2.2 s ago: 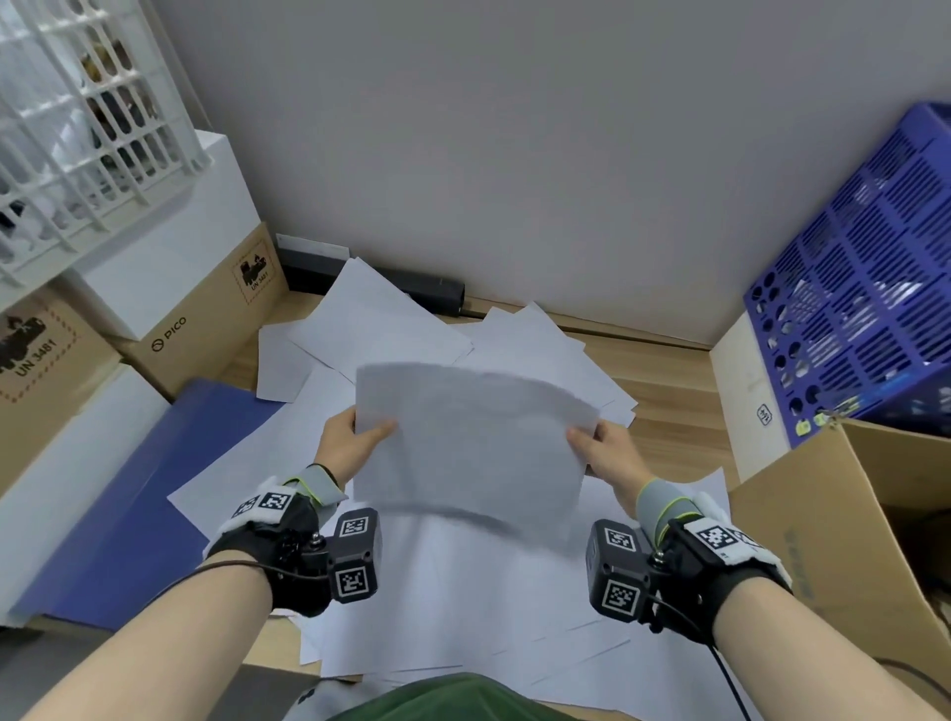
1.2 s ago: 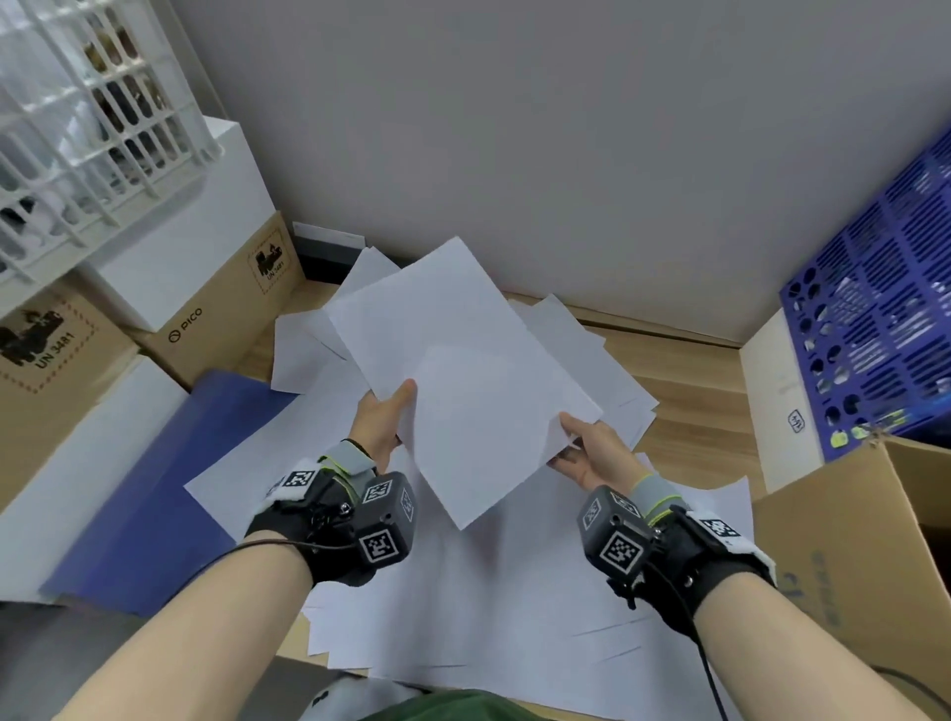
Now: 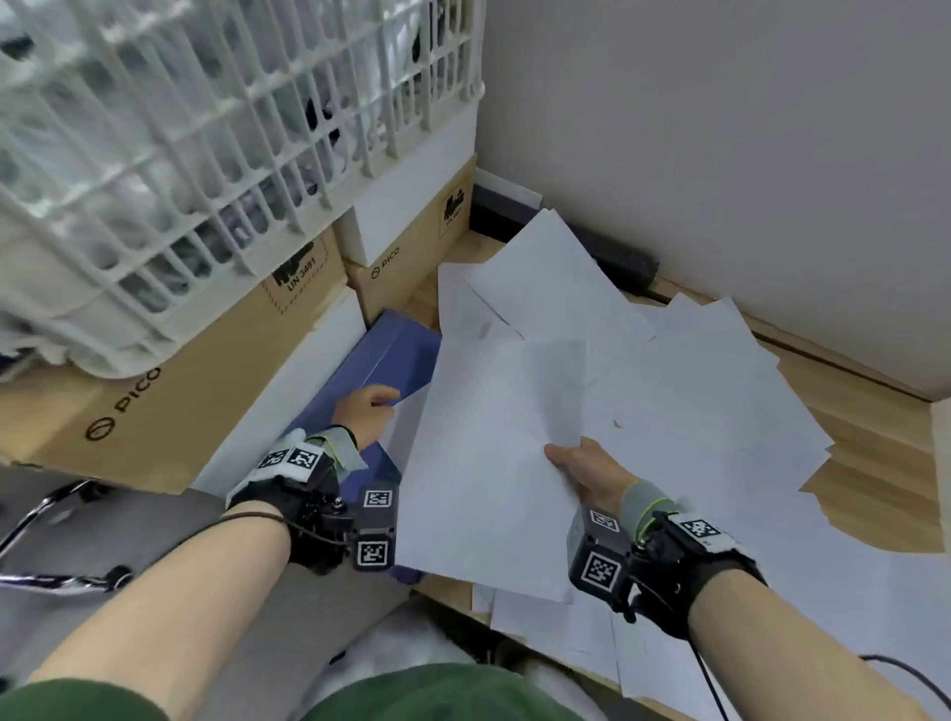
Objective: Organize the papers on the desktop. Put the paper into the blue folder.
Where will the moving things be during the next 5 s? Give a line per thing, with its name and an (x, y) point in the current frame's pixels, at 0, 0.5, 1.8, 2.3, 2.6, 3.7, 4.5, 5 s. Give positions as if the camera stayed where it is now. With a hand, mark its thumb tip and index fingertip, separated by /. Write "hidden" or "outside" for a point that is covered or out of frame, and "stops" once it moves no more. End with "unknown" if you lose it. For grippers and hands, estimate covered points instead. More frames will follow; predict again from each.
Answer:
stack of white paper: (495, 461) (470, 488) (593, 456) (658, 534) (806, 503) (814, 578) (787, 588) (784, 583)
blue folder: (371, 394) (385, 413) (495, 263) (719, 277) (677, 432) (689, 526) (699, 526) (676, 527)
left hand: (385, 412)/(400, 400) (381, 411)/(356, 389) (452, 197)/(457, 184) (595, 206)/(615, 209) (597, 334)/(608, 341) (628, 445)/(623, 437) (778, 542)/(784, 556) (747, 490)/(756, 485)
right hand: (545, 453)/(537, 446) (523, 481)/(519, 478) (633, 483)/(636, 483) (751, 526)/(746, 530) (762, 526)/(746, 529) (815, 578)/(814, 581) (792, 585)/(781, 581) (799, 592)/(782, 588)

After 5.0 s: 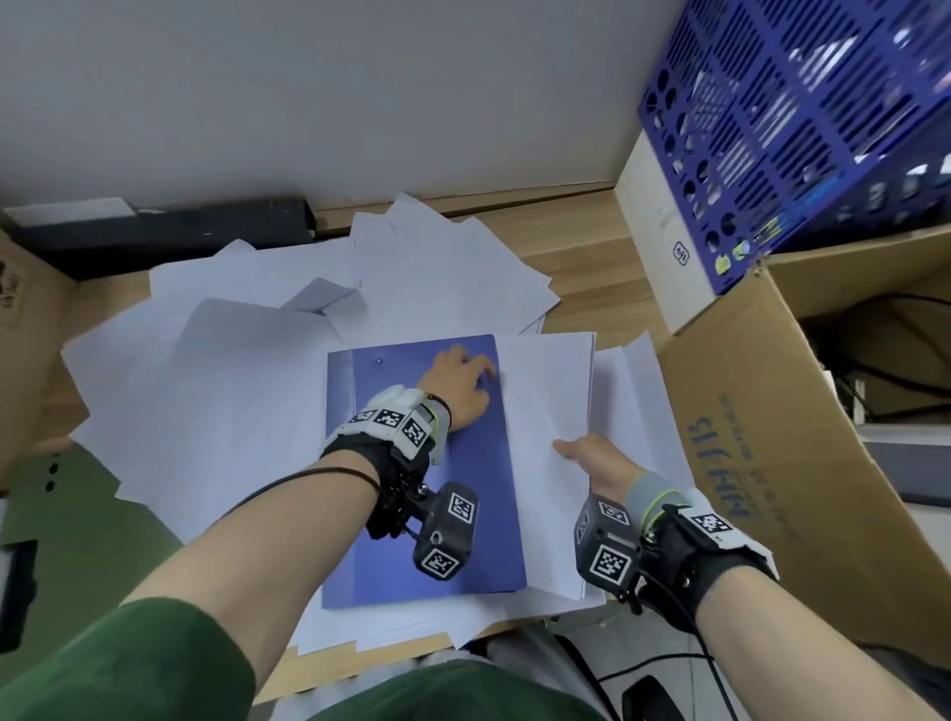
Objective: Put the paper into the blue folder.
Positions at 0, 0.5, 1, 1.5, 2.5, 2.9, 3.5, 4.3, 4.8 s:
stack of white paper: (547, 446) (547, 456) (544, 431) (493, 457) (243, 447) (347, 437) (477, 389) (390, 489) (356, 505)
blue folder: (423, 473) (416, 481) (401, 485) (363, 508) (267, 539) (242, 536) stops
left hand: (474, 390)/(488, 374) (491, 363)/(462, 345) (448, 316)/(427, 322) (264, 295)/(281, 292) (147, 531)/(172, 518) (232, 512)/(259, 497) (393, 375)/(407, 366) (329, 504)/(340, 488) (267, 482)/(273, 462)
right hand: (555, 449)/(551, 448) (560, 454)/(558, 454) (592, 414)/(589, 387) (568, 420)/(565, 375) (437, 420)/(438, 342) (477, 421)/(486, 378) (561, 359)/(549, 329) (448, 448)/(439, 454) (448, 462)/(438, 463)

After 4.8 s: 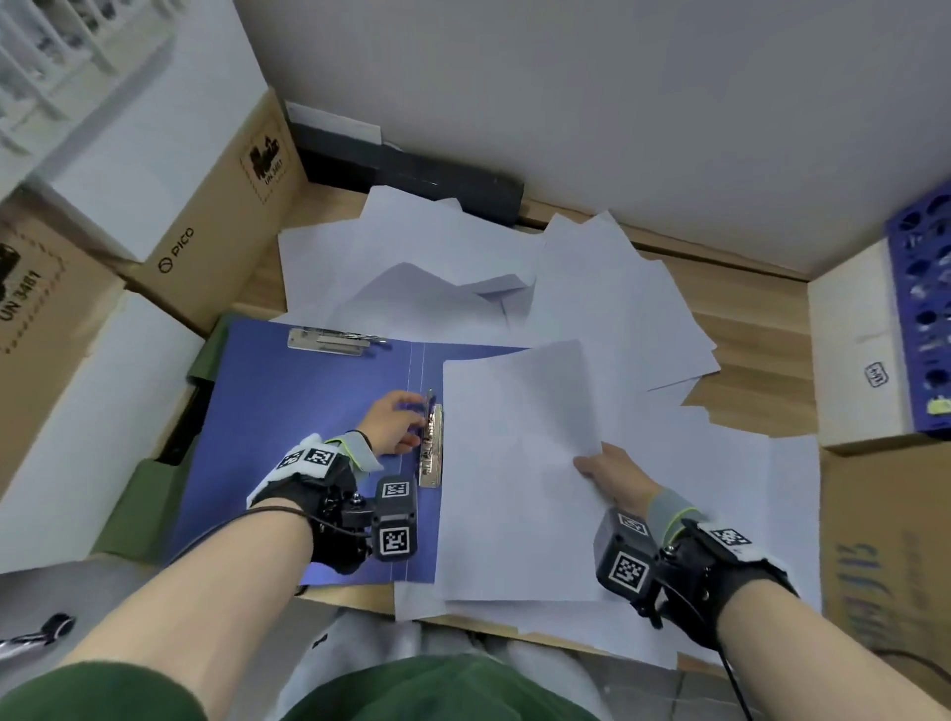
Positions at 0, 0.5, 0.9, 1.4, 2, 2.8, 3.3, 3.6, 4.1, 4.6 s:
stack of white paper: (520, 476) (522, 465) (512, 459) (507, 454) (504, 456) (506, 461) (505, 459) (509, 471) stops
left hand: (413, 417)/(423, 402) (416, 410)/(429, 400) (416, 415)/(427, 406) (415, 415)/(427, 402) (420, 399)/(433, 383) (426, 405)/(433, 396) (429, 390)/(431, 406) (424, 418)/(425, 421) (424, 485)/(408, 457) (429, 492)/(416, 467)
right hand: (585, 472)/(583, 469) (574, 462)/(566, 456) (560, 459)/(553, 453) (551, 448)/(555, 432) (581, 454)/(578, 402) (585, 460)/(579, 408) (584, 461)/(576, 412) (574, 451)/(577, 409) (570, 452)/(576, 410) (581, 464)/(584, 418)

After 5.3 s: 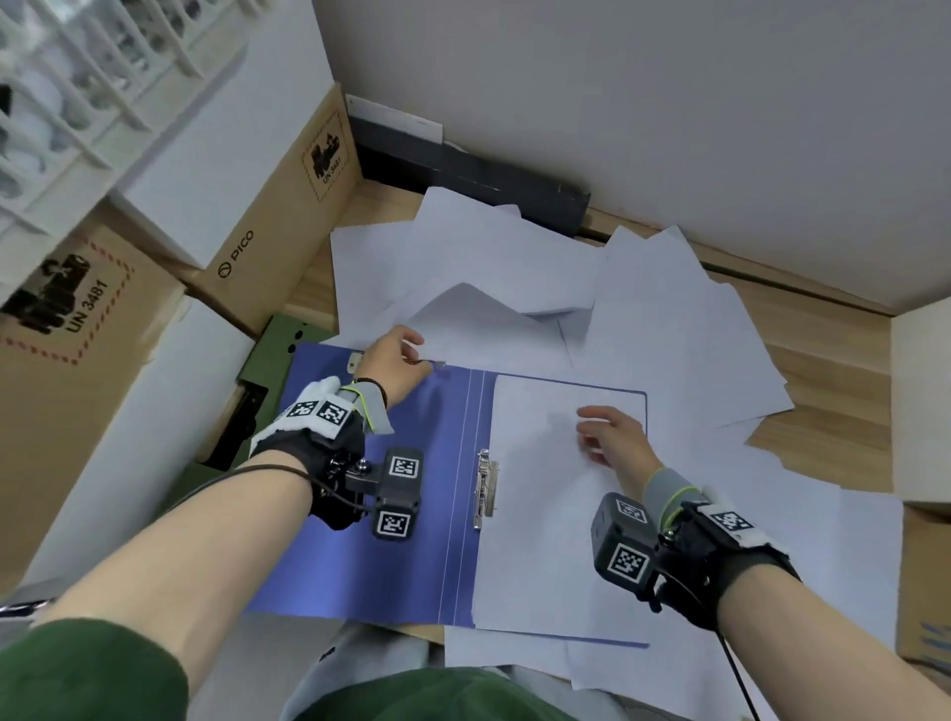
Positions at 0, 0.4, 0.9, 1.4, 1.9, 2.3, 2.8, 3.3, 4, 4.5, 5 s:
bunch of white paper sheets: (498, 290) (498, 290) (483, 284) (519, 282) (542, 261) (592, 396) (564, 522) (558, 528) (556, 552) (573, 548) (650, 365)
left hand: (429, 367)/(422, 348) (436, 343)/(401, 286) (421, 336)/(408, 311) (413, 282)/(410, 288) (402, 165)/(409, 179) (465, 314)/(458, 303) (460, 497)/(439, 444) (457, 529)/(455, 523) (490, 456)/(492, 451) (511, 465)/(455, 409) (550, 386)/(544, 357)
right hand: (584, 432)/(577, 416) (558, 304)/(551, 335) (556, 331)/(558, 314) (601, 347)/(614, 325) (657, 465)/(658, 442) unknown

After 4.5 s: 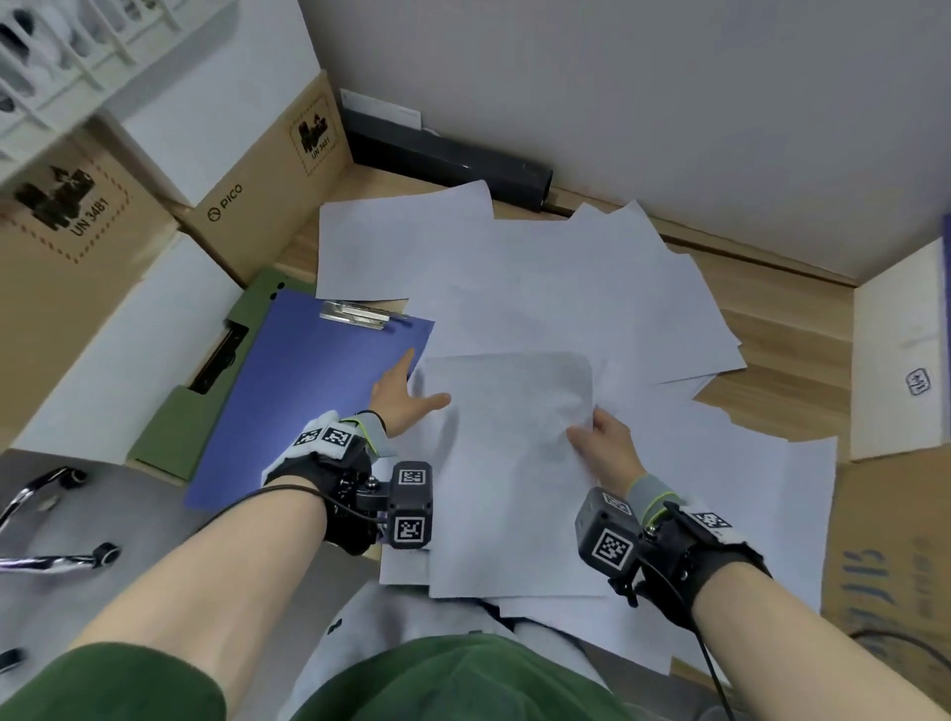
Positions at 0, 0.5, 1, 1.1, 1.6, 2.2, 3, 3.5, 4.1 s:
bunch of white paper sheets: (505, 473) (548, 271) (518, 327) (517, 310) (497, 379) (461, 410) (452, 413) (487, 398) (488, 443)
single white paper sheet: (404, 245) (404, 245) (404, 245) (404, 245) (404, 245) (404, 245) (414, 220) (383, 289) (471, 412)
left hand: (453, 396)/(410, 350) (466, 295)/(464, 274) (439, 354)/(451, 320) (441, 335)/(455, 315) (423, 357)/(441, 339) (331, 278)/(331, 258) (360, 246)/(360, 239) (410, 350)/(421, 363) (448, 499)/(450, 532)
right hand: (572, 437)/(561, 419) (630, 279)/(629, 259) (586, 369)/(570, 344) (583, 352)/(569, 322) (553, 379)/(550, 363) (522, 387)/(519, 376) (517, 387)/(512, 379) (531, 403)/(533, 393) (552, 454)/(547, 447)

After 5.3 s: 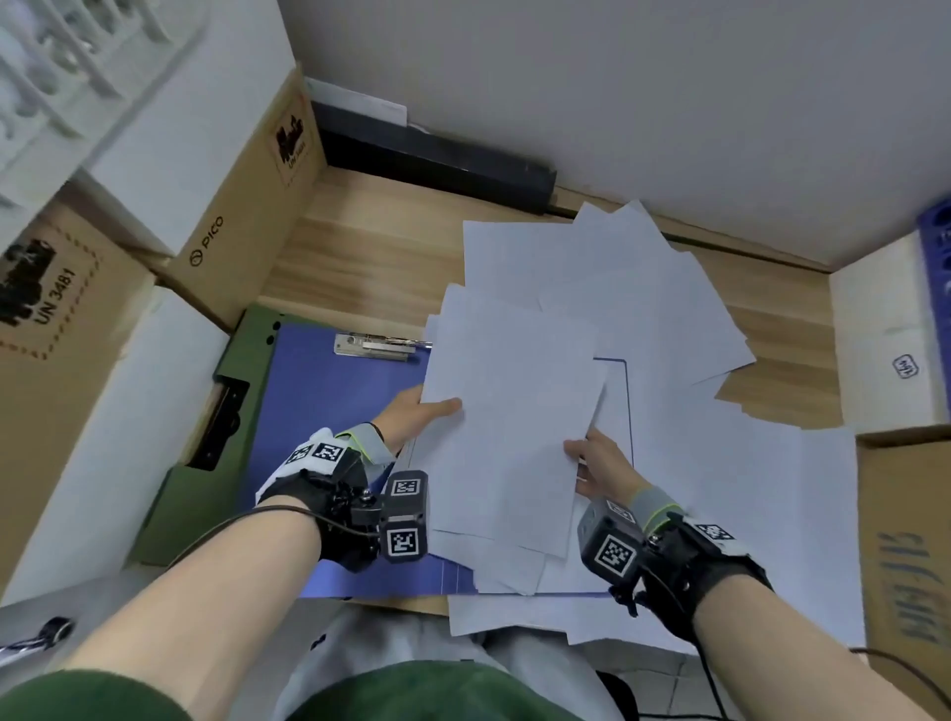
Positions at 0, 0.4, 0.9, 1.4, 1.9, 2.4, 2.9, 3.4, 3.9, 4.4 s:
bunch of white paper sheets: (508, 428) (533, 418) (545, 390) (553, 388) (550, 385) (509, 425) (515, 445) (525, 457) (506, 475) (514, 449)
single white paper sheet: (508, 419) (532, 412) (540, 387) (547, 385) (545, 379) (507, 415) hidden hidden hidden hidden
fanned white paper sheets: (646, 297) (646, 297) (646, 297) (652, 298) (693, 258) (676, 258) (560, 445) (566, 469) (504, 481) (510, 452)
left hand: (462, 403)/(460, 392) (484, 386)/(484, 375) (505, 354)/(502, 349) (512, 349)/(504, 345) (509, 354)/(502, 348) (459, 392)/(467, 376) (444, 413)/(445, 397) (432, 410)/(429, 406) (432, 386)/(435, 407) (458, 416)/(451, 403)
right hand: (565, 450)/(558, 438) (597, 435)/(589, 424) (682, 389)/(694, 383) (698, 323)/(710, 339) (730, 309)/(740, 327) (710, 339)/(703, 347) (594, 479)/(598, 485) (654, 442)/(646, 435) (558, 425)/(560, 416) (587, 437)/(582, 434)

